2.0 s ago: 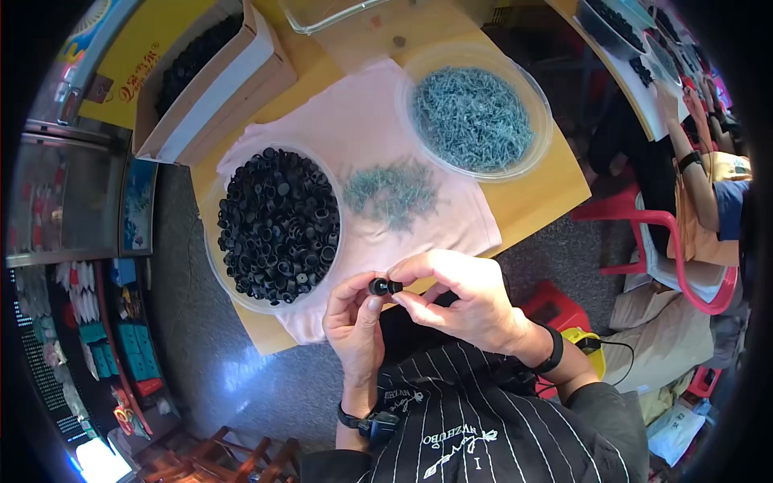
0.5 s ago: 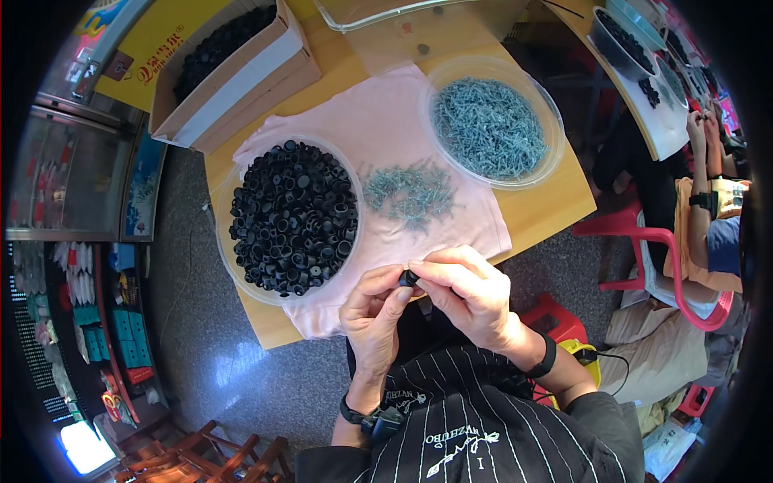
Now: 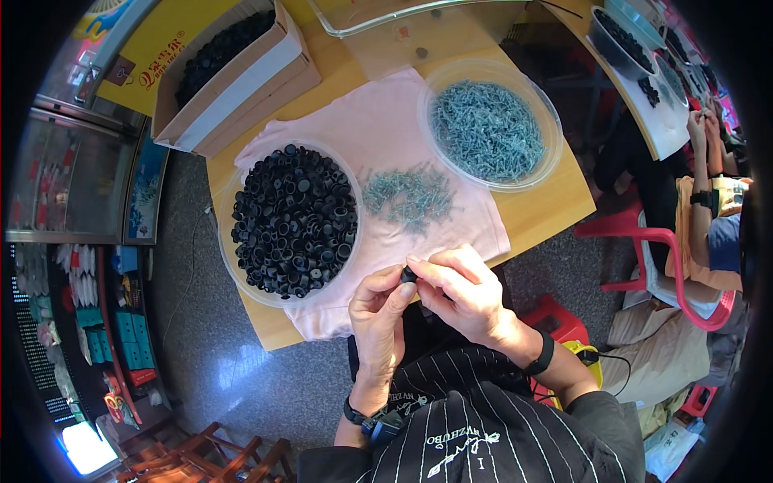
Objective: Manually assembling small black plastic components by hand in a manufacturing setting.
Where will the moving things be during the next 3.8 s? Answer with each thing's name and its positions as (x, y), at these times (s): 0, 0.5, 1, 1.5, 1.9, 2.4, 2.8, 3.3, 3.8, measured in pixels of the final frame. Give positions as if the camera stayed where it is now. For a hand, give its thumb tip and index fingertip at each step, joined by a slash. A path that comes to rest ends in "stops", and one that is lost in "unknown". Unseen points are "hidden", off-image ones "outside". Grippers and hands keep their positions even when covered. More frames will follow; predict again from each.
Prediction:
left hand: (408, 290)/(398, 276) (407, 286)/(399, 277) (410, 284)/(402, 274) (413, 283)/(406, 271) (410, 285)/(401, 269) (387, 285)/(393, 275) (384, 282)/(399, 275) (400, 290)/(399, 280) (399, 293)/(393, 281)

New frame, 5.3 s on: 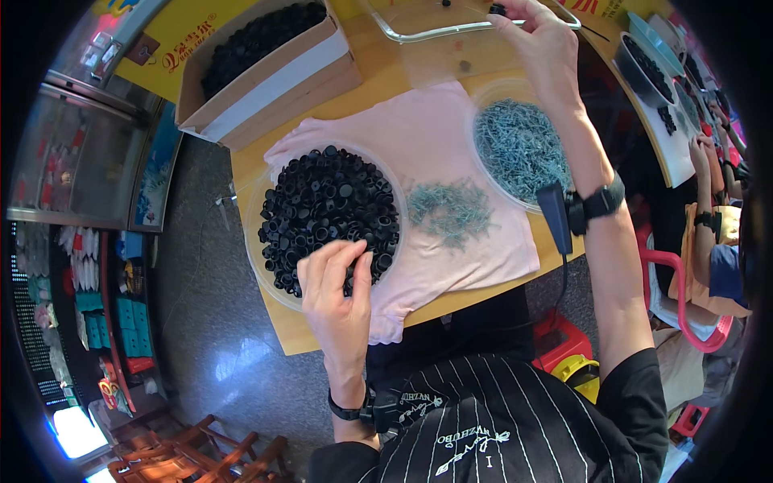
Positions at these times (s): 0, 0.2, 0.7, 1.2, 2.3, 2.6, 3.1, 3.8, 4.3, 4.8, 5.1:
black plastic cap assembly: (498, 11) (481, 12) (444, 16) (408, 24) stops
small black plastic insert: hidden hidden hidden hidden (478, 249) (484, 263) (480, 254) (467, 273) (465, 288) stops
left hand: (366, 259)/(361, 246) (382, 239)/(370, 218) (416, 287)/(415, 271) (402, 288)/(396, 274) (427, 267)/(429, 255) (453, 259)/(439, 254) (440, 258)/(436, 252) (456, 288)/(456, 276) (456, 305)/(461, 292) (457, 300)/(457, 293) (452, 302)/(450, 293)
right hand: (489, 20)/(502, 3) (476, 69)/(478, 51) (396, 229)/(403, 220) (394, 224)/(394, 215) (479, 260)/(482, 249) (486, 274)/(483, 257) (484, 265)/(480, 249) (481, 273)/(462, 264) (478, 289)/(460, 277) (476, 293)/(458, 278) (472, 294)/(460, 277)

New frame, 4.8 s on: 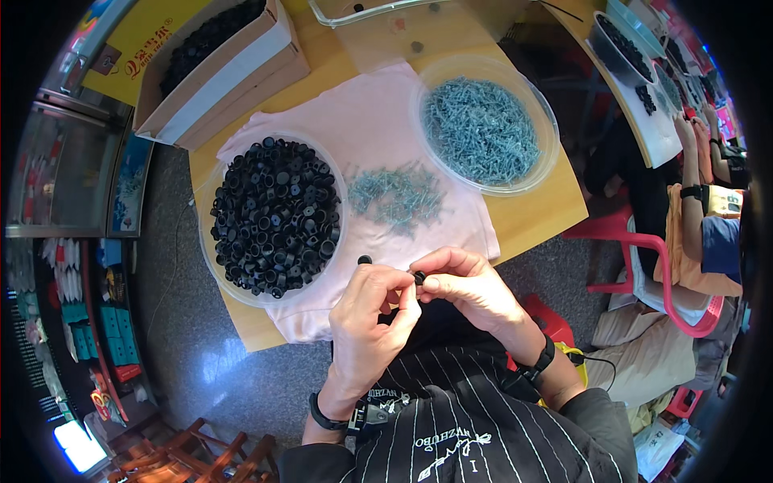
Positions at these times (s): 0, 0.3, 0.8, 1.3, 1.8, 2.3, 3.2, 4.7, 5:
round black plastic cap: (365, 261) (365, 261) (365, 261) (365, 261) (365, 261) (366, 265) (400, 296) (394, 293) (395, 291)
small black plastic insert: (419, 278) (413, 277) (422, 274) (421, 281) (412, 288) (420, 265) (431, 280) (405, 295) (405, 295)
left hand: (411, 291)/(408, 283) (406, 292)/(402, 283) (408, 288)/(400, 269) (410, 299)/(408, 286) (403, 301)/(400, 289) (374, 275)/(360, 259) (403, 305)/(395, 281) (381, 304)/(380, 280) (383, 304)/(381, 278)
right hand: (431, 282)/(413, 266) (427, 284)/(415, 266) (434, 282)/(423, 263) (434, 285)/(421, 269) (425, 295)/(412, 280) (429, 275)/(420, 256) (439, 295)/(430, 271) (420, 310)/(413, 280) (418, 309)/(411, 281)

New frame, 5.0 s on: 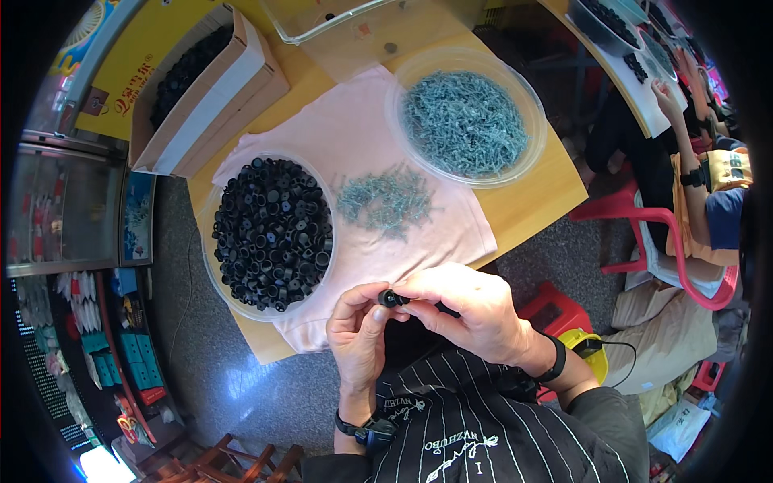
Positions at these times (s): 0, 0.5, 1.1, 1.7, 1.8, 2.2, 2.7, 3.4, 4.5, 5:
round black plastic cap: (386, 297) (394, 296) (397, 295) (405, 291) (402, 289) (405, 283) (402, 280) (406, 270) (398, 293) (376, 279)
small black plastic insert: (399, 299) (402, 295) (403, 294) (413, 288) (411, 286) hidden hidden hidden hidden hidden
left hand: (381, 309)/(377, 284) (388, 307)/(386, 284) (397, 308)/(389, 285) (404, 306)/(397, 283) (404, 305)/(396, 284) (405, 299)/(394, 282) (401, 294)/(393, 282) (402, 285)/(393, 272) (402, 303)/(386, 286) (352, 283)/(385, 276)
right hand: (414, 312)/(402, 285) (417, 306)/(404, 281) (421, 302)/(405, 280) (420, 300)/(412, 274) (421, 298)/(413, 274) (418, 293)/(411, 270) (415, 289)/(409, 267) (417, 280)/(412, 257) (413, 289)/(409, 280) (411, 273)/(394, 262)

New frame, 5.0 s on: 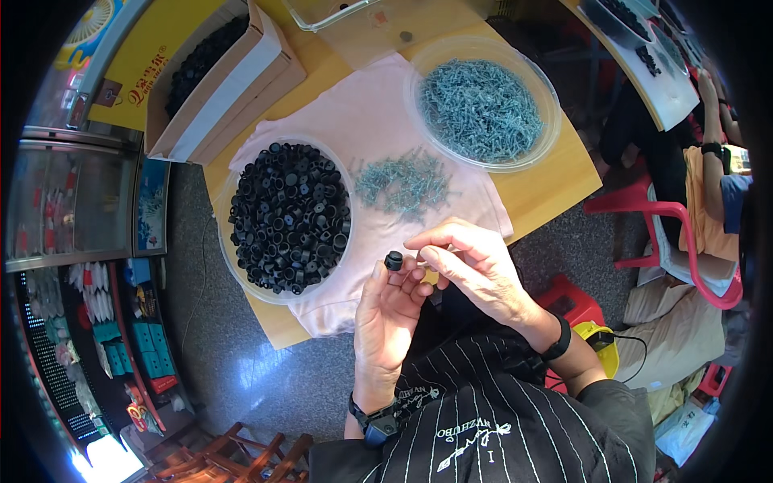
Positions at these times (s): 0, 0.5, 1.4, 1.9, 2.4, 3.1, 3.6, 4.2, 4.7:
round black plastic cap: (394, 261) (409, 224) hidden hidden hidden hidden hidden hidden hidden
small black plastic insert: hidden hidden hidden (379, 245) (437, 246) (447, 228) (443, 232) (444, 228) (448, 229)
left hand: (370, 266)/(402, 258) (377, 270)/(384, 254) (341, 237)/(343, 220) (380, 256)/(369, 241) (429, 259)/(423, 247) (398, 231)/(398, 218) (397, 233)/(394, 227) (404, 244)/(403, 231) (407, 245)/(406, 236)
right hand: (428, 255)/(412, 244) (417, 234)/(409, 202) (382, 102)/(373, 75) (398, 247)/(390, 238) (447, 251)/(438, 241) (452, 239)/(448, 225) (448, 243)/(444, 222) (437, 243)/(435, 226) (456, 241)/(450, 221)

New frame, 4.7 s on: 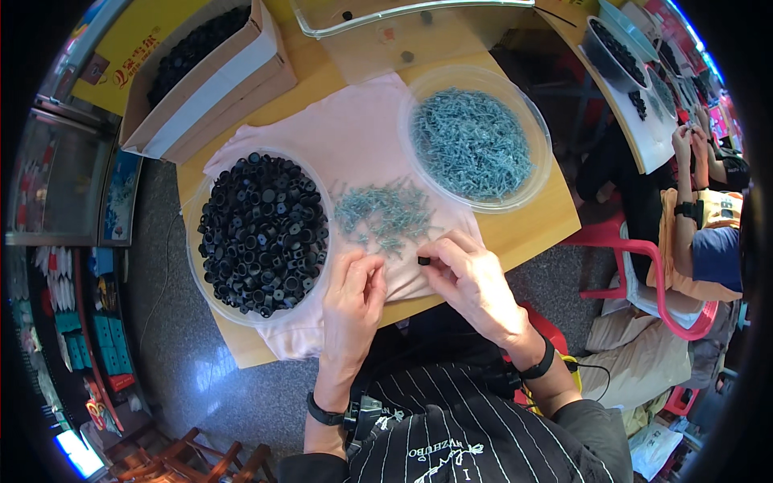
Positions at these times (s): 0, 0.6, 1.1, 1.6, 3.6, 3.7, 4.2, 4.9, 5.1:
small black plastic insert: (424, 261) (416, 277) (407, 289) (405, 295) (405, 265) (406, 266) (384, 322) (409, 287) (414, 283)
round black plastic cap: hidden hidden hidden hidden hidden (282, 290) (363, 293) (379, 298) (385, 300)
left hand: (380, 274)/(380, 265) (396, 296)/(389, 290) (389, 304)/(391, 296) (390, 312)/(392, 304) (298, 293)/(286, 274) (297, 292)/(284, 275) (371, 302)/(356, 277) (379, 312)/(371, 291) (382, 313)/(375, 293)
right hand: (430, 273)/(427, 253) (428, 279)/(409, 271) (420, 291)/(402, 281) (417, 292)/(402, 289) (412, 275)/(405, 258) (413, 277)/(407, 258) (390, 330)/(382, 310) (418, 296)/(407, 276) (425, 290)/(412, 272)

